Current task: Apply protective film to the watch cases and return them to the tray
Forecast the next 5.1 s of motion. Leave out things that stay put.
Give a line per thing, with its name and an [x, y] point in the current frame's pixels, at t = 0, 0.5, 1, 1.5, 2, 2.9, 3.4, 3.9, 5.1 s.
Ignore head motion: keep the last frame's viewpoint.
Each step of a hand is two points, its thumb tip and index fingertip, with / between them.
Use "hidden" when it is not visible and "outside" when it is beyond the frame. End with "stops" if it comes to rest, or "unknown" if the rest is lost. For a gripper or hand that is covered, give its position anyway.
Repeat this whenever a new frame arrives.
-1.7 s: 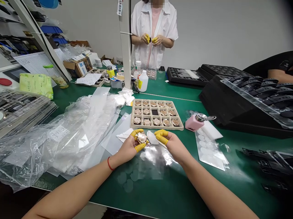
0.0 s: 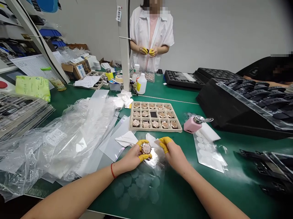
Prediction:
rose-gold watch case: [146, 148] [146, 149] [146, 152] [147, 151] [147, 152] [148, 151] [154, 122] [154, 115] [154, 115]
rose-gold watch case: [162, 114] [162, 114] [162, 114] [162, 114] [162, 114] [162, 114] [162, 114] [162, 114] [152, 156]
white pad with yellow edge: [159, 143] [151, 144] [148, 149] [154, 150] [149, 151] [159, 145] [163, 144] stops
clear sheet of round protective films: [144, 179] [149, 178] [146, 180] [146, 182] [145, 186] [146, 182] stops
left hand: [152, 155]/[151, 143] [152, 156]/[152, 144] [153, 158]/[154, 147] [153, 159]/[154, 148] [153, 160]/[155, 150] [153, 158]/[153, 146] [152, 161]/[151, 141] [151, 160]/[154, 149] [151, 159]/[153, 142]
right hand: [162, 147]/[160, 147] [154, 146]/[151, 146] [151, 153]/[147, 151] [157, 158]/[150, 158] [155, 157]/[148, 156] [162, 144]/[158, 141] [151, 123]/[151, 120] [165, 113]/[163, 111] [151, 150]/[147, 136]

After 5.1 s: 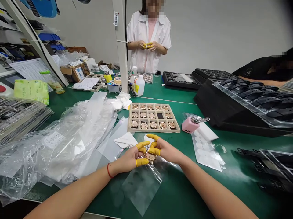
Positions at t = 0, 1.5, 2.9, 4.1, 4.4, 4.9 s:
rose-gold watch case: [150, 156] [136, 139] [141, 145] [143, 148] [144, 150] [143, 150]
white pad with yellow edge: [160, 145] [160, 145] hidden [160, 145] [161, 144] [146, 146]
clear sheet of round protective films: [143, 184] [143, 184] [143, 184] [143, 184] [143, 184] [137, 179]
left hand: [149, 160]/[151, 143] [142, 144]/[138, 133] [146, 152]/[144, 139] [148, 157]/[147, 142] [149, 158]/[148, 144] [148, 157]/[149, 145]
right hand: [149, 151]/[145, 137] [150, 145]/[149, 136] [150, 142]/[149, 143] [157, 144]/[155, 140] [162, 147]/[163, 146] [149, 150]/[146, 149]

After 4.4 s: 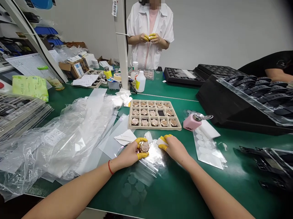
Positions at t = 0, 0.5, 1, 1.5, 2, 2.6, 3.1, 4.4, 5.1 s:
rose-gold watch case: [144, 147] [144, 148] [143, 149] [145, 148] [144, 147] [145, 148] [161, 111] [161, 114] [161, 114]
rose-gold watch case: [164, 123] [164, 123] [164, 123] [164, 123] [164, 123] [164, 123] [164, 123] [147, 147] [143, 144]
white pad with yellow edge: [162, 142] [147, 144] [145, 147] [157, 143] [149, 146] [158, 143] [160, 138] stops
clear sheet of round protective films: [141, 175] [138, 176] [137, 180] [136, 177] stops
left hand: [150, 155]/[149, 142] [149, 155]/[150, 143] [151, 156]/[152, 144] [149, 156]/[149, 142] [149, 154]/[150, 143] [150, 155]/[150, 141] [146, 147]/[143, 133] [148, 153]/[150, 138] [148, 152]/[147, 138]
right hand: [163, 144]/[164, 144] [149, 147]/[146, 146] [151, 151]/[146, 151] [160, 142]/[158, 138] [153, 147]/[149, 145] [161, 139]/[158, 134] [161, 114]/[160, 111] [147, 144]/[145, 131] [151, 136]/[151, 137]

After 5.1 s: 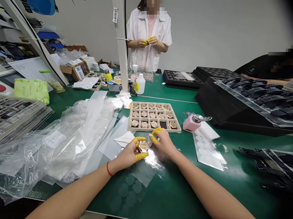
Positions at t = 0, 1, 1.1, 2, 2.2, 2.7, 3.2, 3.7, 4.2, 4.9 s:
clear sheet of round protective films: [136, 180] [136, 180] [136, 180] [145, 171] [145, 171] [145, 171] [145, 172] [144, 172] [144, 172] [141, 177]
left hand: [148, 154]/[147, 140] [148, 151]/[146, 139] [148, 151]/[146, 138] [149, 156]/[149, 141] [149, 156]/[148, 141] [149, 156]/[149, 142] [149, 156]/[149, 141] [149, 156]/[148, 142] [149, 156]/[149, 142] [151, 157]/[150, 145]
right hand: [152, 138]/[151, 138] [152, 146]/[150, 145] [151, 147]/[150, 148] [148, 144]/[146, 148] [147, 145]/[147, 149] [147, 146]/[150, 150] [148, 147]/[149, 149] [147, 145]/[148, 150] [150, 145]/[150, 147] [160, 143]/[158, 144]

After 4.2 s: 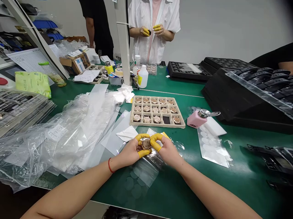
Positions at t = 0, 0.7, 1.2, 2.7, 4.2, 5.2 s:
rose-gold watch case: [146, 144] [147, 144] [146, 146] [148, 143] [166, 121] [166, 121]
rose-gold watch case: [176, 120] [176, 120] [176, 120] [176, 120] [149, 143] [143, 143]
small white wiping cloth: [151, 131] [151, 131] [151, 131] [151, 131] [151, 131] [146, 142]
white pad with yellow edge: [164, 135] [161, 138] [150, 142] [166, 141] hidden hidden
clear sheet of round protective films: [146, 167] [143, 172] [136, 181] [137, 173] stops
left hand: [151, 152]/[151, 138] [153, 153]/[153, 140] [152, 152]/[153, 141] [153, 152]/[151, 135] [148, 144]/[148, 133] [150, 151]/[149, 137]
right hand: [152, 141]/[152, 143] [163, 139]/[160, 139] [154, 145]/[150, 144] [150, 137]/[150, 129] [150, 143]/[147, 136] [147, 145]/[144, 146]

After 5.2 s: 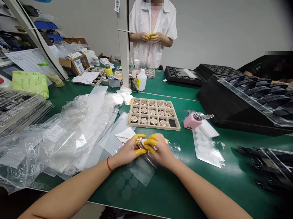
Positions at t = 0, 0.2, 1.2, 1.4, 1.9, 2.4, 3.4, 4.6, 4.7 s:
rose-gold watch case: [141, 143] [142, 141] [142, 139] [139, 138] [140, 138] [144, 144] [145, 143] [145, 146] [146, 146]
small white wiping cloth: [145, 142] [149, 136] [152, 135] stops
white pad with yellow edge: hidden hidden hidden hidden hidden hidden [160, 140] [147, 144] [149, 145]
left hand: [148, 150]/[147, 138] [147, 147]/[145, 135] [145, 146]/[145, 133] [143, 144]/[143, 132] [144, 144]/[143, 131] [148, 152]/[150, 138] [149, 151]/[149, 138] [151, 153]/[153, 141] [152, 153]/[153, 141]
right hand: [145, 145]/[142, 146] [148, 139]/[147, 139] [153, 144]/[152, 145] [153, 144]/[152, 145] [152, 142]/[152, 145] [147, 140]/[147, 145] [160, 141]/[162, 140] [152, 148]/[146, 148] [153, 150]/[147, 150]

